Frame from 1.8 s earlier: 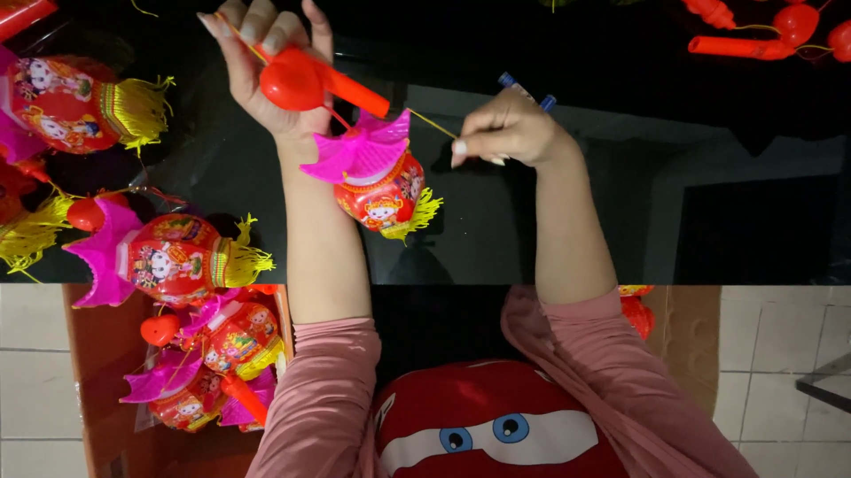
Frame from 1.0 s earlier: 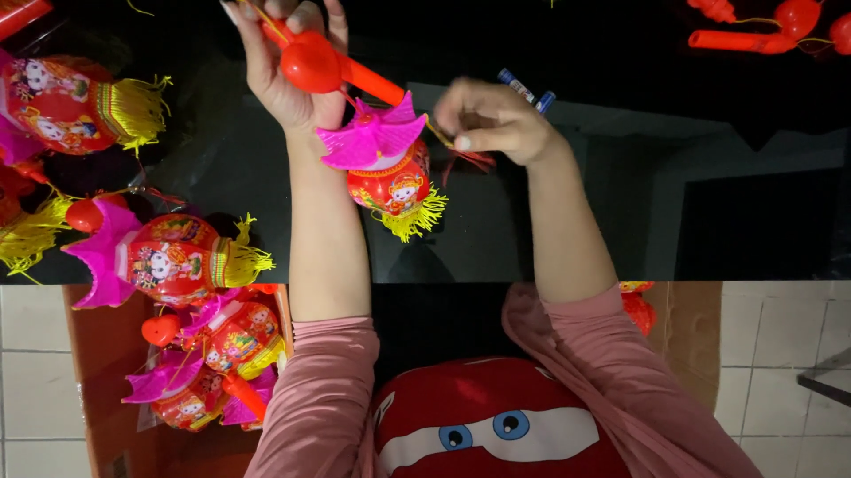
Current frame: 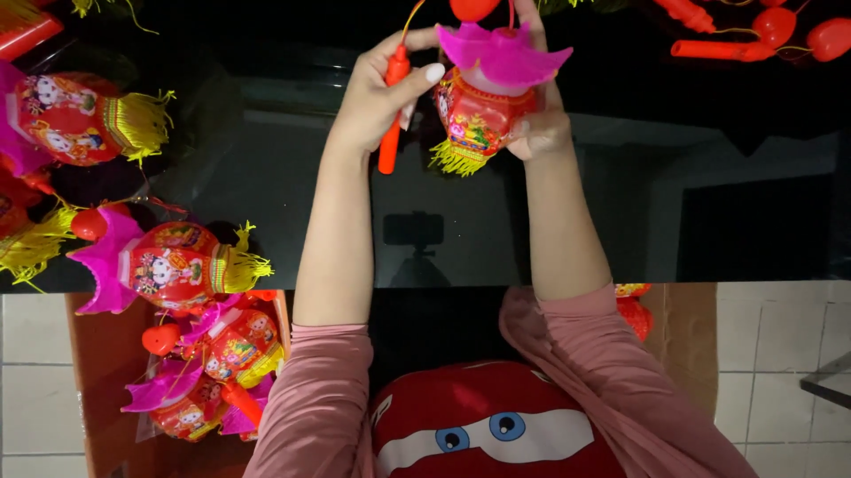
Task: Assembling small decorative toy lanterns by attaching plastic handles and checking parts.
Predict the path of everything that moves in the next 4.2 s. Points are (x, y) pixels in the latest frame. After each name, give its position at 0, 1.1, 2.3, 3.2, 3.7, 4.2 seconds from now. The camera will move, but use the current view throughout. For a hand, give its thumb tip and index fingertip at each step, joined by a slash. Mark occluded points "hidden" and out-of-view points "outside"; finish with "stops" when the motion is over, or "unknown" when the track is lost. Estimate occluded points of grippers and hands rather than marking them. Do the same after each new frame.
red toy lantern with pink roof, yellow tassel and red handle: (485, 90) (484, 62) (415, 42) (403, 44) (436, 52) (458, 42)
left hand: (440, 70)/(444, 40) (458, 130)/(453, 30) (424, 102)/(399, 26) (411, 111)/(403, 41) (438, 116)/(409, 17) (463, 100)/(420, 5)
right hand: (506, 128)/(507, 6) (485, 103)/(512, 18) (430, 117)/(459, 153) (474, 96)/(472, 64) (504, 98)/(504, 114) (462, 89)/(470, 90)

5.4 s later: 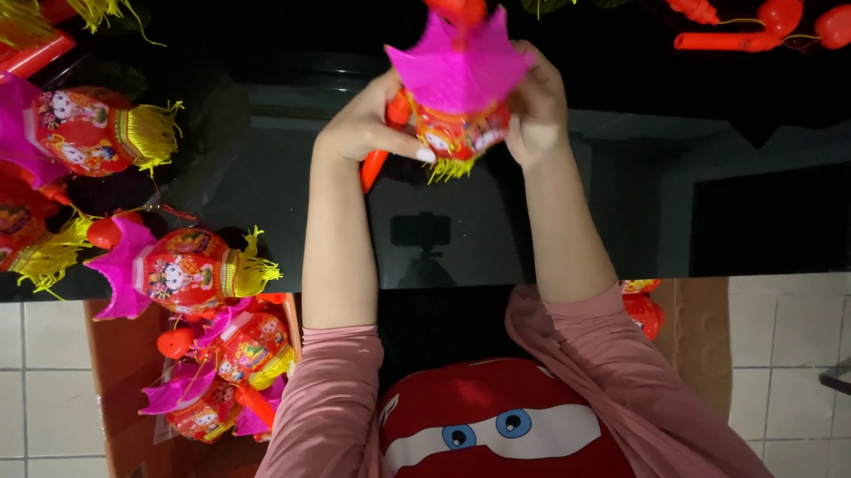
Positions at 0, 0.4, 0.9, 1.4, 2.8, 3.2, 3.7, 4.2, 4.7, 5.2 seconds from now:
red toy lantern with pink roof, yellow tassel and red handle: (456, 101) (452, 71) (447, 82) (452, 83) (460, 129) (476, 200) (378, 168) (381, 154) (366, 130) (362, 127)
left hand: (431, 158)/(455, 83) (443, 130)/(439, 47) (415, 111)/(422, 47) (264, 80)/(299, 44) (495, 229)/(432, 224) (469, 242)/(406, 151) (388, 183)/(342, 165) (531, 129)/(507, 110) (490, 112)/(504, 95) (474, 111)/(489, 95)
right hand: (506, 70)/(505, 75) (480, 108)/(478, 24) (472, 112)/(454, 45) (461, 125)/(471, 38) (544, 238)/(533, 215) (605, 246)/(542, 227) (530, 190)/(501, 183) (539, 185)/(514, 172) (521, 184)/(501, 193) (522, 190)/(505, 197)

